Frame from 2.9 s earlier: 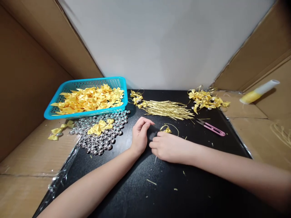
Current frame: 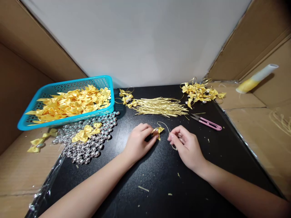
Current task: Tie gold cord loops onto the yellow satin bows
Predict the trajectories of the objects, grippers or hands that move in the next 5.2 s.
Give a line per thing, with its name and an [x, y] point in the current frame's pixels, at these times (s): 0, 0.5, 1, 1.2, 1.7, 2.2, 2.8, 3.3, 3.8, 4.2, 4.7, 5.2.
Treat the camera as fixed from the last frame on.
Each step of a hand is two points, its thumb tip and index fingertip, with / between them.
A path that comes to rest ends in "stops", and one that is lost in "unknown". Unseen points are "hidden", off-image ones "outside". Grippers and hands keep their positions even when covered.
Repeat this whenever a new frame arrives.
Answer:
yellow satin bow with gold loop: [159, 131] [160, 139] [161, 138] [161, 138] [162, 138] [162, 139] [162, 138] [162, 137] stops
thin gold thread with needle: [168, 129] [165, 126] [165, 127] [165, 127] [165, 127] [165, 128] [171, 144] [167, 134] stops
left hand: [157, 135]/[157, 135] [159, 137]/[161, 139] [161, 141]/[159, 142] [160, 140]/[160, 142] [159, 138]/[162, 138] [160, 138]/[161, 140] [160, 140]/[159, 142] stops
right hand: [171, 134]/[170, 138] [165, 136]/[166, 139] [169, 138]/[168, 141] [169, 138]/[167, 141] [168, 139]/[167, 142] [166, 139]/[167, 139] [169, 132]/[171, 134] [168, 142]/[168, 148] [168, 143]/[170, 149] [169, 144]/[171, 150] [169, 144]/[170, 150] [167, 143]/[168, 149]

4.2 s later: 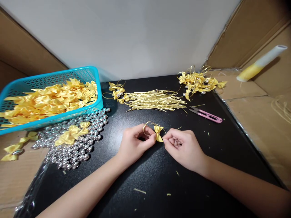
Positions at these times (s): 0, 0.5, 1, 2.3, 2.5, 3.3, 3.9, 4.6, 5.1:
thin gold thread with needle: [164, 131] [165, 131] [164, 129] [163, 129] [163, 129] [163, 129] [164, 134] [177, 141] [176, 143]
left hand: [155, 136]/[154, 139] [156, 136]/[154, 139] [156, 136]/[153, 138] [156, 136]/[156, 140] [156, 136]/[155, 139] [158, 138]/[159, 138] [159, 141]/[160, 134] [159, 133]/[154, 129] [163, 139]/[159, 135]
right hand: [166, 141]/[168, 148] [166, 141]/[167, 147] [164, 141]/[166, 146] [162, 139]/[164, 143] [162, 138]/[164, 143] [163, 140]/[162, 144] [164, 136]/[161, 140] [168, 135]/[163, 138] [167, 135]/[162, 139]

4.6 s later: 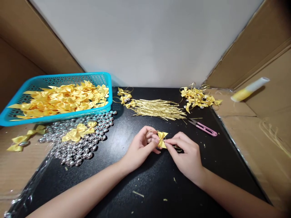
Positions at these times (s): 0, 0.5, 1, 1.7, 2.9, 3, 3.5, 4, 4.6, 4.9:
yellow satin bow with gold loop: [161, 140] [163, 141] [162, 137] [162, 139] [160, 149] [161, 149] [159, 148] [160, 147] [154, 140] [154, 137]
thin gold thread with needle: [176, 148] [176, 150] [167, 140] [170, 140] [163, 155] [166, 148] [161, 137] [162, 136] [164, 134] [160, 143]
left hand: [162, 139]/[157, 135] [165, 145]/[160, 141] [162, 140]/[159, 138] [164, 141]/[160, 141] [163, 147]/[168, 145] [163, 147]/[170, 143] [163, 146]/[167, 144] [162, 154]/[162, 151] [156, 142]/[161, 138] [154, 137]/[160, 139]
right hand: [169, 142]/[164, 145] [168, 142]/[163, 145] [169, 140]/[166, 144] [168, 141]/[167, 144] [166, 147]/[165, 147] [167, 146]/[168, 144] [165, 144]/[165, 142] [163, 145]/[166, 142] [163, 147]/[165, 145] [161, 149]/[163, 148]

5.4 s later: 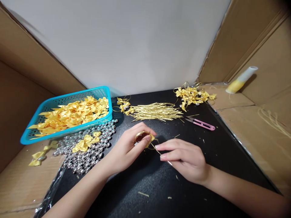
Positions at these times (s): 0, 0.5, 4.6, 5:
yellow satin bow with gold loop: [149, 139] [145, 134] [161, 143] [160, 144]
thin gold thread with needle: [159, 153] [149, 155] [175, 163] [176, 161]
left hand: [150, 137]/[156, 138] [147, 132]/[152, 133] [164, 141]/[156, 144] [163, 144]/[161, 141]
right hand: [166, 156]/[161, 162] [162, 178]/[157, 186] unknown

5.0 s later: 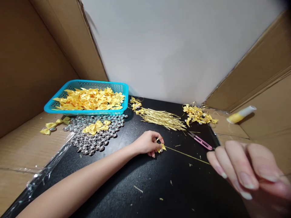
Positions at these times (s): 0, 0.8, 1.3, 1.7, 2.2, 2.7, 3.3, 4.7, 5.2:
yellow satin bow with gold loop: [161, 148] [161, 150] [161, 139] [160, 138] [166, 143] [168, 143] stops
thin gold thread with needle: [188, 156] [183, 158] [180, 159] [187, 148] [169, 150] [171, 150] [170, 150] [184, 153] [178, 152]
left hand: [164, 148]/[162, 146] [164, 151]/[161, 154] [160, 137]/[161, 138] [159, 137]/[159, 135] [167, 142]/[165, 140] [167, 142]/[165, 144] [165, 143]/[165, 138] [162, 145]/[164, 147] [163, 146]/[165, 148]

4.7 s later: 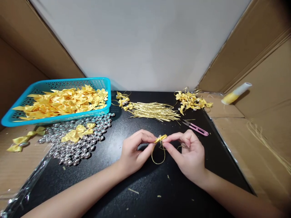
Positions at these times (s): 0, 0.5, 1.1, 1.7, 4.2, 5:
yellow satin bow with gold loop: [160, 139] [160, 139] [160, 139] [160, 139] [149, 131] [153, 133]
thin gold thread with needle: [177, 148] [171, 147] [167, 158] [168, 154] [185, 141] [163, 162]
left hand: [154, 142]/[155, 145] [154, 143]/[156, 146] [155, 144]/[156, 146] [155, 142]/[155, 144] [148, 130]/[150, 127] [152, 133]/[150, 131]
right hand: [165, 143]/[186, 148] [164, 140]/[182, 144] [163, 140]/[177, 140] [165, 139]/[178, 137] [239, 121]/[238, 116] [156, 144]/[156, 144]

